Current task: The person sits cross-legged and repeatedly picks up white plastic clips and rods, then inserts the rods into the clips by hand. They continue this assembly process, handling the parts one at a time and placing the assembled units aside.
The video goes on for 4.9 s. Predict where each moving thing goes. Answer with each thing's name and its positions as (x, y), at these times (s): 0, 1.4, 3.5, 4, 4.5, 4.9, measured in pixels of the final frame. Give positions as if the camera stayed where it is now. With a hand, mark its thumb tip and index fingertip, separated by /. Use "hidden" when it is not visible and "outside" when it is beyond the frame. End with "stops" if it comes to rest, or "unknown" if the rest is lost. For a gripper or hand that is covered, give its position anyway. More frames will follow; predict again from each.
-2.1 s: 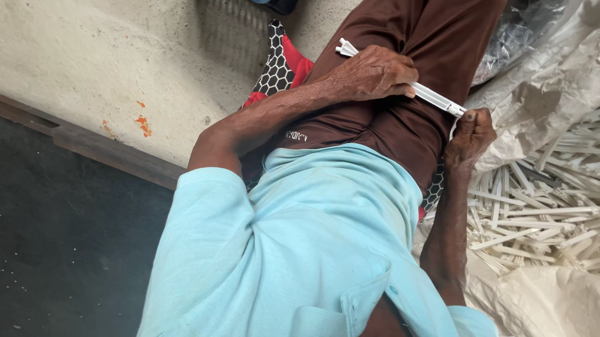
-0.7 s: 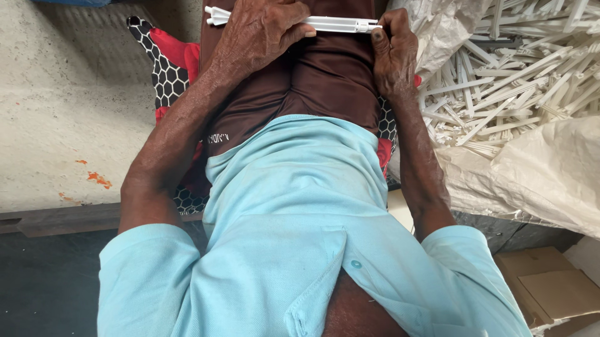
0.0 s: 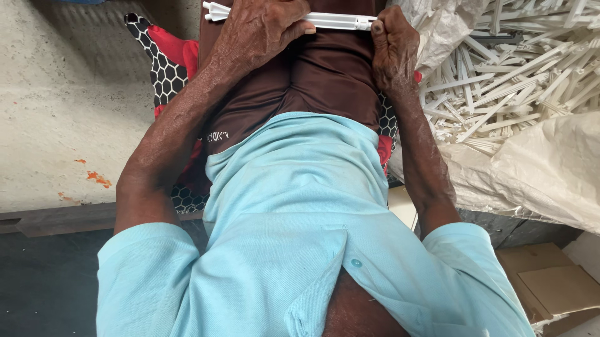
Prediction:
white plastic clip: hidden hidden hidden hidden (454, 45) (464, 67)
left hand: (311, 31)/(300, 18) (308, 13)/(305, 5) outside outside outside outside
right hand: (380, 22)/(381, 32) (388, 14)/(387, 21) (476, 23)/(468, 30) unknown

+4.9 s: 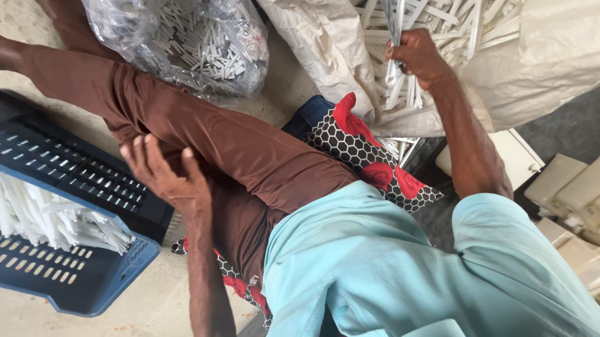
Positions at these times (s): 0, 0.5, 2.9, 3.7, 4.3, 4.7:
white plastic clip: (395, 33) (419, 118) hidden (238, 101) (238, 192) (236, 183)
white plastic clip: hidden hidden (406, 28) (226, 148) (234, 188) (222, 184)
left hand: (187, 147)/(147, 134) (235, 144)/(221, 125) (182, 159)/(139, 151) (244, 159)/(247, 140) (250, 194)/(225, 187) (237, 186)/(228, 185)
right hand: (384, 50)/(384, 51) (415, 115)/(415, 118) (392, 15)/(406, 12) (259, 166)/(239, 138) (275, 169)/(265, 153) (300, 93)/(298, 80)

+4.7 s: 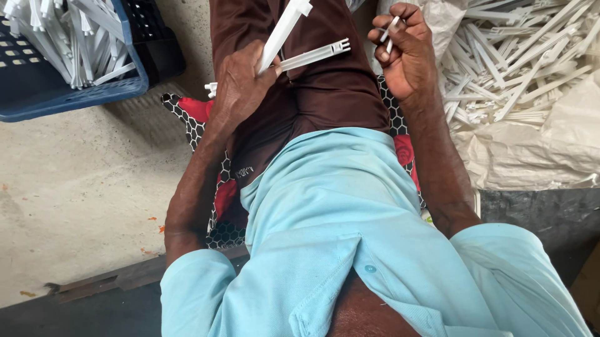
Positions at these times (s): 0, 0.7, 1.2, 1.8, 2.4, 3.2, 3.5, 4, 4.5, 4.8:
white plastic clip: (279, 67) (282, 60) (281, 57) (282, 55) (281, 57) stops
white plastic clip: (266, 58) (262, 55) (257, 53) (255, 51) (255, 56) (250, 60) stops
short white plastic rod: (390, 27) (361, 42) (377, 44) (354, 26) (346, 38) (338, 44) stops
short white plastic rod: (389, 46) (369, 65) (383, 61) hidden hidden hidden hidden hidden hidden hidden
left hand: (278, 71)/(270, 64) (283, 58)/(263, 66) (280, 55)/(266, 60) (282, 53)/(258, 60) (282, 59)/(259, 62) (280, 63)/(249, 68) stops
right hand: (394, 25)/(398, 14) (361, 40)/(369, 38) (391, 28)/(382, 36) (354, 29)/(361, 30) (351, 37)/(354, 34) (343, 43)/(348, 47) (346, 31)/(348, 52) (341, 35)/(347, 43) (350, 38)/(351, 55) (353, 37)/(355, 53)

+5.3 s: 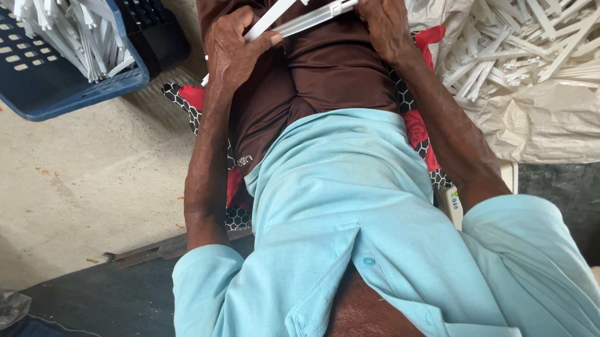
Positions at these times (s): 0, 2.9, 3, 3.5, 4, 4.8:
white plastic clip: (279, 32) (284, 30) (284, 31) (288, 29) (289, 27) (296, 24)
white plastic clip: (251, 36) (260, 33) (261, 34) (266, 31) (272, 30) (280, 27)
left hand: (284, 37)/(250, 44) (286, 38)/(262, 35) (286, 36)/(264, 25) (293, 34)/(265, 36) (297, 31)/(270, 39) (305, 27)/(278, 30)
right hand: outside/(364, 12) outside/(372, 5) outside/(372, 5) outside outside outside/(389, 1)

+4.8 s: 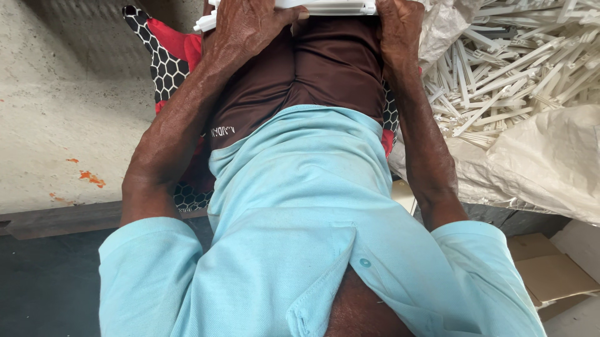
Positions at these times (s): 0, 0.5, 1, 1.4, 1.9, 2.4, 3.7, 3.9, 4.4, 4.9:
white plastic clip: (278, 4) (281, 8) (285, 13) (288, 18) (281, 12) (285, 12) stops
short white plastic rod: hidden (411, 28) (409, 22) (399, 20) (361, 19) (361, 18) (360, 20) (364, 19) stops
right hand: outside/(383, 28) (426, 14)/(430, 8) (426, 21)/(424, 16) (419, 7)/(411, 18) (369, 19)/(370, 16) (363, 20)/(368, 18) (366, 13)/(371, 27) (377, 18)/(366, 32) (380, 13)/(375, 30) (380, 10)/(375, 34)

